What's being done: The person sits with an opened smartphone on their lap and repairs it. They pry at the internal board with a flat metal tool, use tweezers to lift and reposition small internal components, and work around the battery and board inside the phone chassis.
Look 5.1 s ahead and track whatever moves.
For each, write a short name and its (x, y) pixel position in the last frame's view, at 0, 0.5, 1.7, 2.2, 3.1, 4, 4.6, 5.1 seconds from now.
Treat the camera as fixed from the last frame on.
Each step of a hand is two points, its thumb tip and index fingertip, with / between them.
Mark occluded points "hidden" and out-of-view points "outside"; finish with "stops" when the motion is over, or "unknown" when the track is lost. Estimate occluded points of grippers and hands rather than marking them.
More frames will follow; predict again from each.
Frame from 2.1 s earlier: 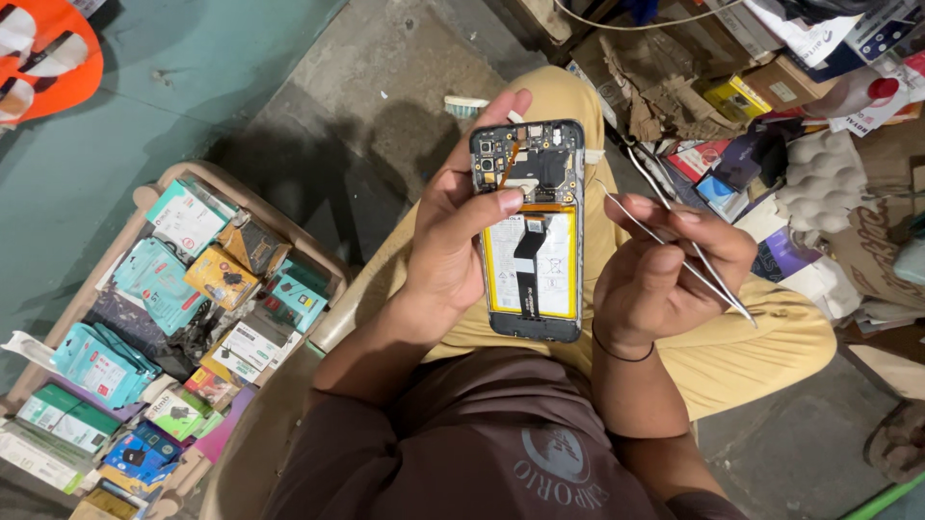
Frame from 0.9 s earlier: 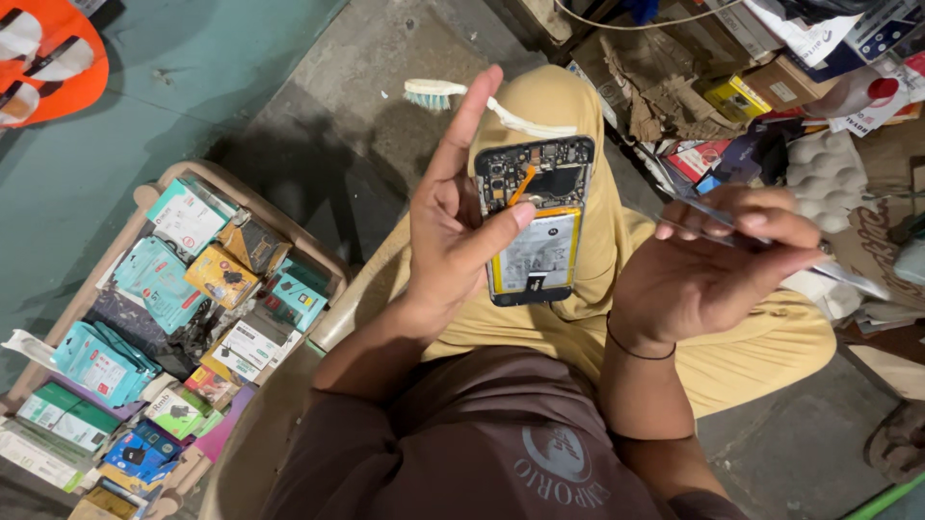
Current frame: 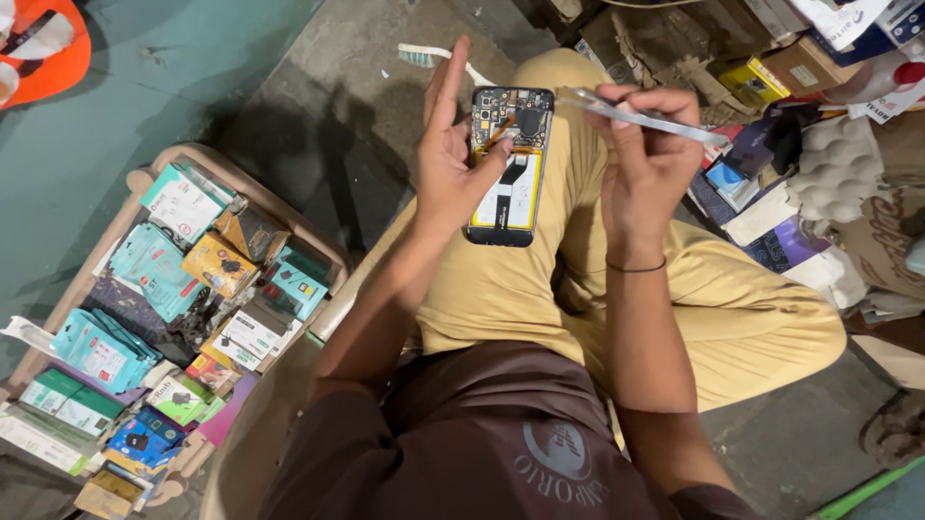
metal tweezers: (647, 121) (649, 64) (595, 54) (592, 53) (635, 42) (630, 81) (569, 218) (557, 207)
white toothbrush: (465, 66) (468, 76) (473, 74) (468, 75) (461, 82) (465, 80) (465, 86) (468, 88)
left hand: (504, 140)/(459, 53) (512, 149)/(463, 63) (519, 151)/(470, 64) (517, 150)/(498, 80) (515, 151)/(505, 91) (513, 150)/(497, 77) (517, 163)/(485, 77) (531, 176)/(488, 77)
right hand: (619, 112)/(639, 98) (609, 72)/(617, 67) (586, 47)/(584, 49) (587, 47)/(583, 45) (648, 27)/(637, 14) (621, 113)/(613, 86) (552, 222)/(549, 237) (550, 221)/(542, 227)

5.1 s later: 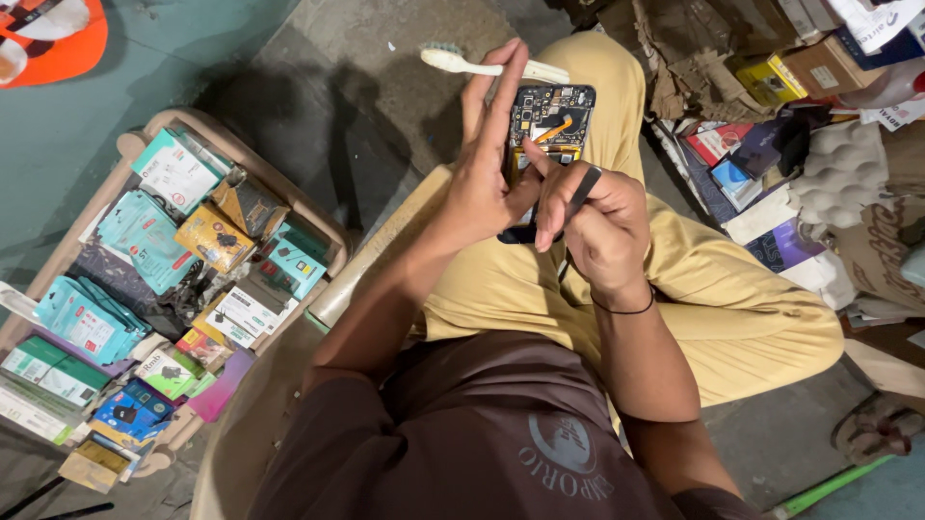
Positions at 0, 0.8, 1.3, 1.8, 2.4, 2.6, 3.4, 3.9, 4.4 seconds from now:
metal tweezers: (575, 199) (599, 180) (620, 166) (628, 158) (713, 159) (674, 103) (564, 63) (542, 65) (504, 67)
left hand: (548, 165)/(517, 59) (536, 165)/(517, 59) (521, 167)/(515, 58) (522, 165)/(515, 57) (523, 166)/(512, 58) (521, 166)/(509, 57) (522, 165)/(509, 60) (518, 167)/(505, 61) (523, 162)/(488, 54)
right hand: (567, 213)/(560, 219) (572, 200)/(578, 209) (593, 193)/(598, 193) (600, 183)/(604, 187) (655, 151)/(653, 156) (620, 113)/(622, 98) (535, 100)/(536, 86) (523, 102)/(521, 84) (505, 96)/(506, 74)

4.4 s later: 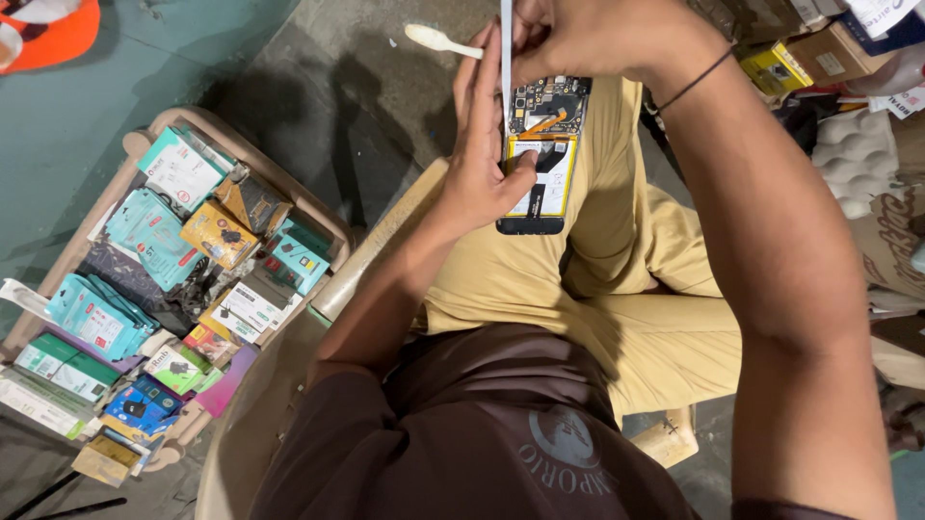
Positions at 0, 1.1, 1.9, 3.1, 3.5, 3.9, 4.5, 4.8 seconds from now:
metal tweezers: (506, 55) (507, 49) (530, 41) (559, 218) (554, 210) stops
left hand: (525, 152)/(489, 40) (525, 153)/(480, 39) (511, 133)/(478, 42) (511, 156)/(480, 41) (523, 165)/(482, 48) stops
right hand: (508, 84)/(508, 62) (506, 85)/(511, 64) (518, 52)/(532, 53) (538, 186)/(561, 193) (533, 174)/(557, 190) stops

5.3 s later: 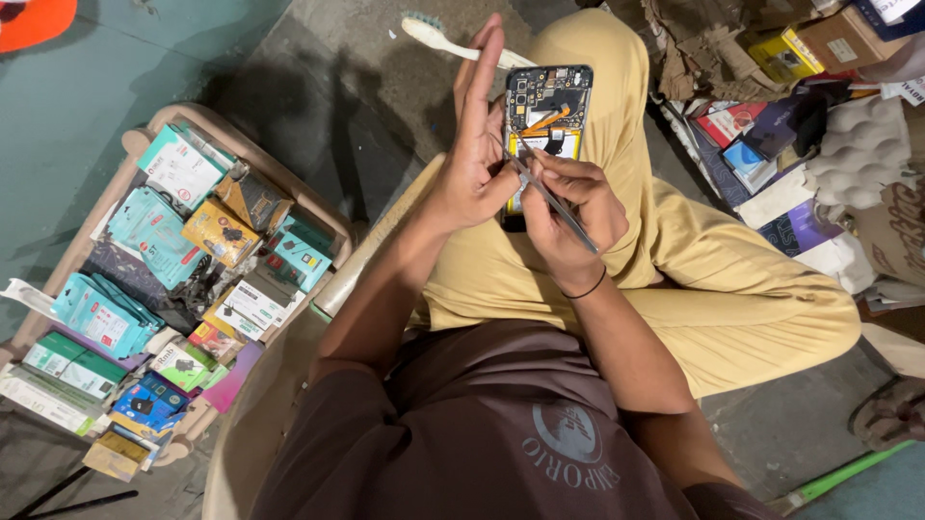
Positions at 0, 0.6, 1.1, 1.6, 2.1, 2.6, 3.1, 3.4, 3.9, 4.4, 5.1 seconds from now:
metal tweezers: (555, 202) (554, 202) (555, 202) (555, 202) (553, 198) (698, 112) (674, 14) (688, 16) (653, 6) outside (633, 59)
left hand: (529, 155)/(486, 44) (528, 155)/(484, 44) (527, 156)/(484, 46) (524, 160)/(483, 48) (517, 160)/(480, 45) (515, 150)/(485, 33) (515, 151)/(486, 32) (516, 152)/(488, 35) (516, 152)/(495, 34) (514, 146)/(532, 61) (518, 144)/(532, 65)
right hand: (531, 167)/(557, 184) (528, 169)/(555, 183) (530, 170)/(554, 182) (532, 170)/(557, 185) (533, 172)/(557, 179) (695, 111)/(706, 93) (611, 24)/(629, 8) (640, 20)/(657, 7) (634, 7)/outside outside (580, 89)/(597, 71)

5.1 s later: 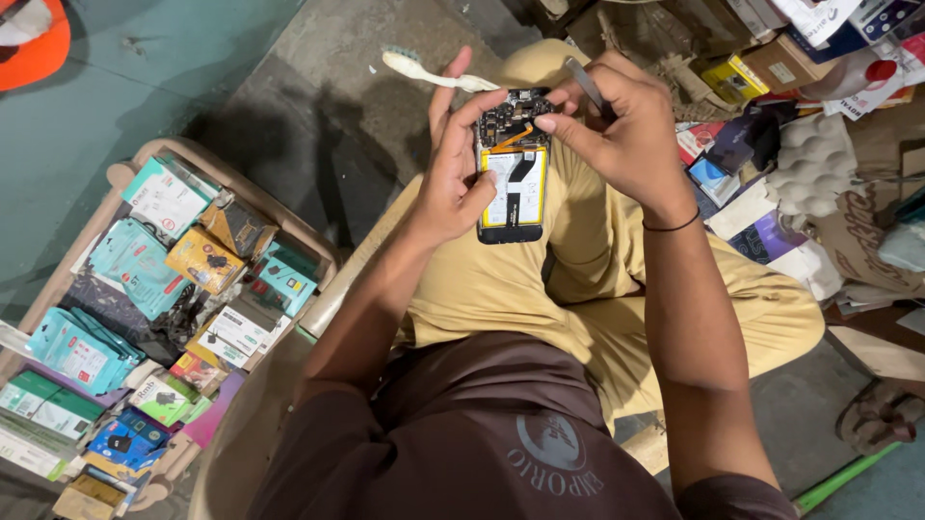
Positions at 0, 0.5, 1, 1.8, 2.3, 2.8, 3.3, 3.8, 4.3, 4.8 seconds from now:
metal tweezers: (590, 90) (613, 93) (652, 126) (564, 267) (560, 259) (564, 260) (563, 261) (570, 258) (650, 259) (555, 272)
black phone circuit board: (517, 116) (526, 114) (566, 115) (524, 183) (525, 184) (529, 182) (528, 182) (531, 182) (524, 192) (525, 190)
left hand: (490, 168)/(498, 97) (490, 173)/(487, 91) (490, 171)/(487, 95) (498, 161)/(492, 101) (494, 180)/(488, 100) (500, 179)/(488, 101) (497, 180)/(486, 103) (501, 177)/(487, 99) (495, 184)/(484, 111) (498, 182)/(484, 110)
right hand: (543, 118)/(558, 101) (559, 116)/(574, 109) (597, 133)/(614, 129) (550, 206)/(547, 211) (556, 215)/(544, 205) (564, 207)/(550, 200) (561, 208)/(548, 200) (564, 205)/(560, 201) (688, 242)/(636, 226) (524, 264)/(552, 257)

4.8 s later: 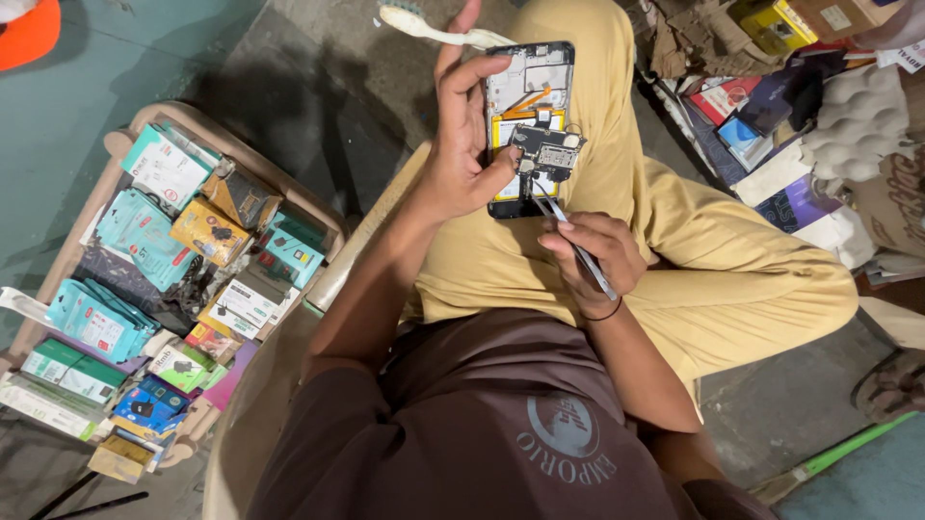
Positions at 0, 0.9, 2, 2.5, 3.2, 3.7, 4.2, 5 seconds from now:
metal tweezers: (574, 241) (584, 226) (585, 228) (582, 224) (582, 223) (586, 224) (586, 225) (609, 229)
right hand: (540, 233)/(570, 225) (561, 210)/(587, 214) (559, 208)/(585, 213) (556, 207)/(583, 212) (558, 206)/(584, 212) (560, 205)/(587, 210) (560, 205)/(587, 210) (574, 205)/(595, 201)

